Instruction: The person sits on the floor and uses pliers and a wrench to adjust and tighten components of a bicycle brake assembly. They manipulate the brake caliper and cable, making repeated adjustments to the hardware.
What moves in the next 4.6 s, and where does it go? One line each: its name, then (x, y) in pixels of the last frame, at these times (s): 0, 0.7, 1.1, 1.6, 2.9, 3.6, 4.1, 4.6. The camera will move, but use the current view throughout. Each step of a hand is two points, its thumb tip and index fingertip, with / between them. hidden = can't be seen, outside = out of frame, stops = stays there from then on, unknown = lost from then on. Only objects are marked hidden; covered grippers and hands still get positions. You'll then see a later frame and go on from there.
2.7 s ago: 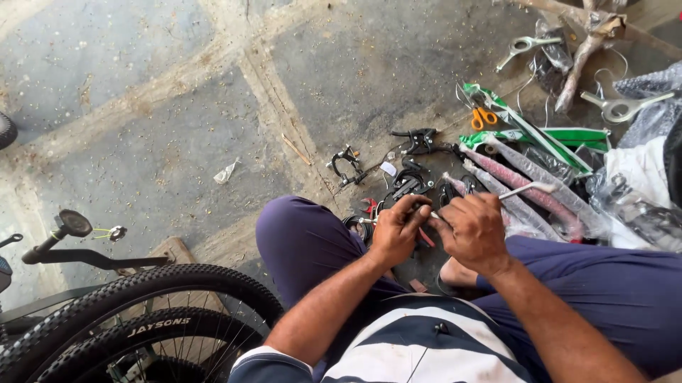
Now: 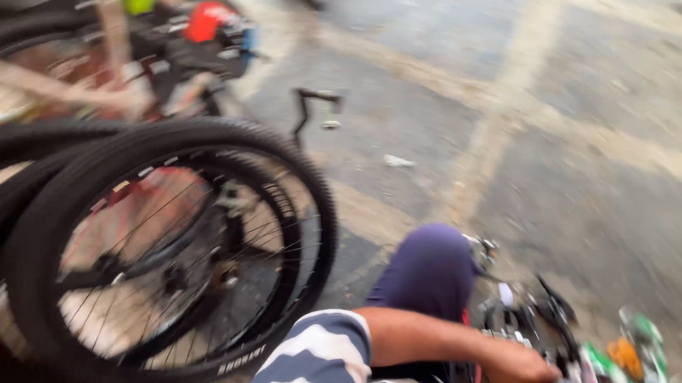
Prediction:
black brake caliper: hidden (523, 377) (519, 376) (541, 379) (548, 359) (544, 369) (549, 371) (544, 379)
left hand: outside/(554, 379) outside/(516, 372) outside/(540, 377) (550, 349)/(562, 376) (549, 361)/(550, 360) (549, 374)/(545, 369) (554, 376)/(547, 370) outside/(540, 379)

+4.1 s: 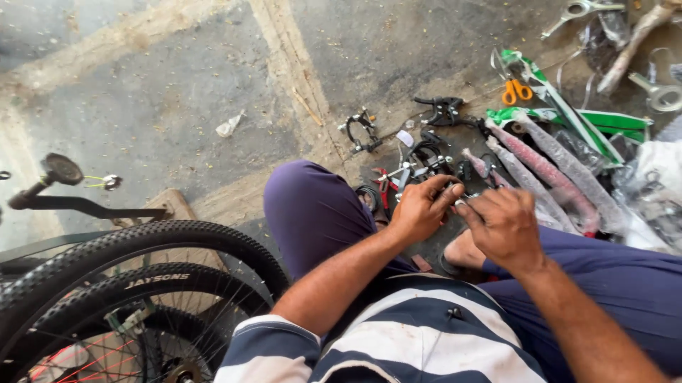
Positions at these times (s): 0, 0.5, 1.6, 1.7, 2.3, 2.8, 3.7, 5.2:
silver socket wrench: (474, 199) (530, 199) (611, 158) (612, 156) (610, 159) (633, 151) (546, 247) (546, 204)
black brake caliper: (450, 194) (452, 201) (390, 125) (391, 120) (399, 101) stops
black brake caliper: (424, 163) (424, 163) (424, 163) (424, 163) (421, 158) (433, 160) (479, 152) (472, 190)
left hand: (460, 188)/(458, 182) (463, 198)/(459, 193) (427, 140)/(422, 131) (438, 145)/(431, 141) (456, 173)/(461, 146) (473, 164)/(460, 151) (446, 142)/(445, 149) (474, 216)/(466, 203)
right hand: (461, 209)/(471, 214) (463, 220)/(477, 220) (589, 151)/(591, 158) (591, 151)/(591, 157) (574, 153)/(574, 153) (596, 146)/(587, 148) (517, 204)/(502, 189) (504, 196)/(504, 182)

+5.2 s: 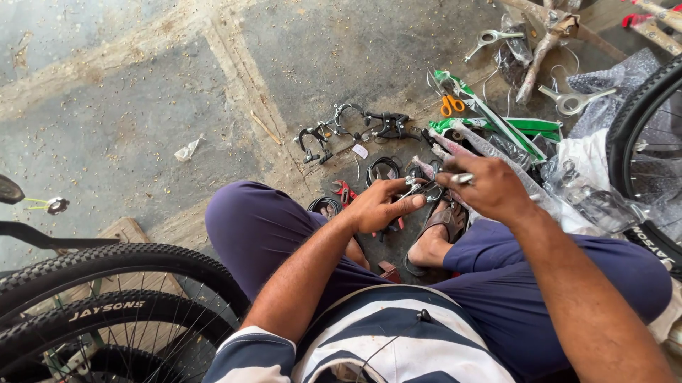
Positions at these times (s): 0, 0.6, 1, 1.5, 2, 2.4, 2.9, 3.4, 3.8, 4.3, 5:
silver socket wrench: (477, 182) (469, 187) (449, 188) (434, 195) stops
black brake caliper: (422, 188) (422, 191) (363, 149) (353, 143) (354, 143) (384, 170) (386, 184) (391, 181) (388, 179) (408, 213) (398, 204)
red-handled pliers: (396, 221) (396, 221) (396, 221) (379, 206) (423, 175) (448, 178) (445, 195) (447, 203) (431, 208) (439, 207) (418, 214)
left hand: (421, 202)/(416, 197) (417, 201)/(413, 191) (364, 159)/(367, 152) (359, 132)/(361, 141) (350, 125)/(357, 116) (366, 148)/(385, 156) (394, 167)/(384, 166) (393, 173)/(380, 164) (398, 172)/(380, 163) (397, 166)/(402, 187) (393, 201)/(382, 193)
right hand: (445, 184)/(443, 171) (445, 183)/(437, 165) (419, 191)/(411, 182) (389, 202)/(388, 188) (426, 196)/(420, 174) (444, 204)/(441, 184) (442, 214)/(444, 201) (444, 228)/(452, 207) (418, 223)/(423, 201) (433, 230)/(434, 204) (413, 234)/(422, 213)

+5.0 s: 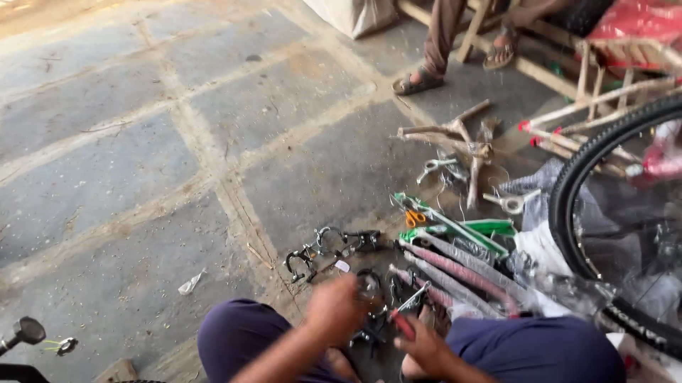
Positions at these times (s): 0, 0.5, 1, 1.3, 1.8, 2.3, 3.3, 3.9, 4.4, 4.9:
black brake caliper: (371, 309) (365, 324) (378, 305) (369, 321) (381, 296) (368, 305) (371, 309) (372, 299) (378, 352) (368, 332)
red-handled pliers: (400, 319) (407, 325) (406, 310) (408, 313) (413, 310) (407, 315) (410, 307) (406, 321) stops
left hand: (366, 306)/(356, 300) (361, 298)/(375, 320) (376, 312)/(373, 305) (363, 286)/(368, 302) (392, 339)/(379, 320) (354, 266)/(357, 285) (392, 334)/(396, 317) (376, 298)/(363, 289) (360, 298)/(393, 338) (359, 297)/(390, 327)
right hand: (398, 342)/(405, 319) (402, 341)/(407, 309) (398, 336)/(399, 309) (407, 341)/(408, 310) (406, 338)/(407, 322) (412, 350)/(412, 329) (411, 346)/(408, 330) (409, 350)/(406, 332) (410, 353)/(401, 324) (411, 354)/(404, 332)

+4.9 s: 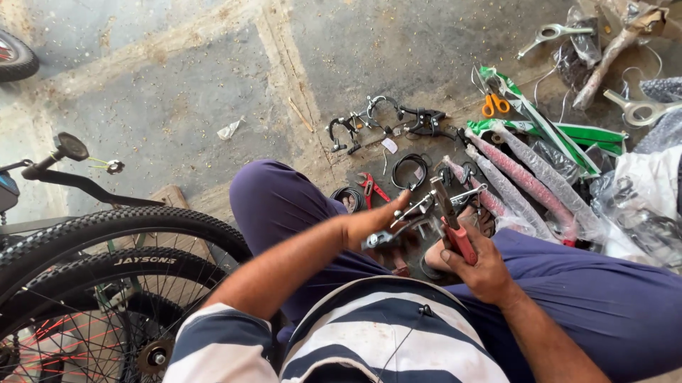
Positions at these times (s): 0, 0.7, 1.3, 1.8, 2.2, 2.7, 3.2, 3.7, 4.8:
silver socket wrench: (465, 196) (465, 196) (465, 196) (469, 193) (453, 165) (495, 106) (484, 134) (508, 116) (499, 133)
black brake caliper: (405, 226) (395, 181) (386, 142) (396, 137) (395, 134) (404, 145) (407, 148) (413, 148) (411, 155)
red-handled pliers: (454, 226) (449, 225) (432, 213) (413, 207) stops
left hand: (406, 189)/(430, 226) (406, 170)/(380, 139) (389, 137)/(368, 132) (385, 128)/(389, 134) (396, 129)/(393, 132) (408, 146)/(403, 142) (412, 150)/(409, 148) (412, 152)/(409, 147) (407, 151)/(407, 150)
right hand: (445, 255)/(444, 234) (438, 253)/(443, 232) (417, 218)/(424, 221) (432, 202)/(436, 204) (441, 173)/(444, 171) (427, 152)/(434, 147) (427, 156)/(441, 155) (433, 160)/(444, 156) (421, 167)/(442, 158)

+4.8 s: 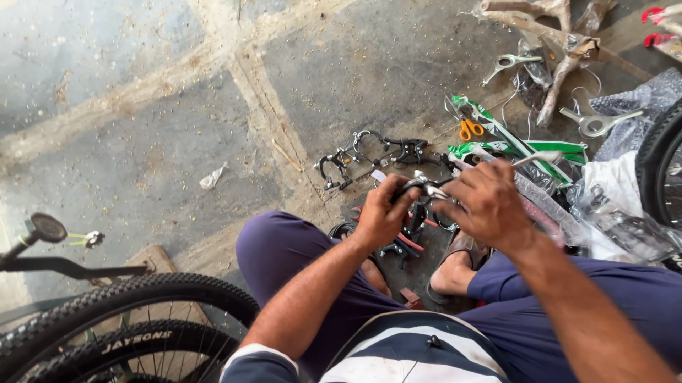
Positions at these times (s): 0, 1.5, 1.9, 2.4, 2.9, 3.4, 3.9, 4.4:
silver socket wrench: (505, 167) (442, 193) (436, 227) (453, 209) (452, 195) (443, 199) (448, 201) (480, 186)
black brake caliper: (417, 191) (408, 183) (416, 197) (425, 208) (423, 204) (407, 199) (410, 190) (419, 206)
left hand: (413, 189)/(411, 186) (419, 208)/(404, 179) (415, 218)/(406, 190) (419, 237)/(420, 211) (435, 222)/(413, 194) (402, 180)/(417, 180) (397, 175)/(415, 177) (426, 202)/(419, 202)
right hand: (434, 205)/(450, 193) (436, 194)/(435, 187) (426, 214)/(423, 211) (439, 224)/(442, 200) (441, 199)/(431, 188) (427, 195)/(431, 179) (437, 203)/(440, 197) (435, 223)/(435, 211)

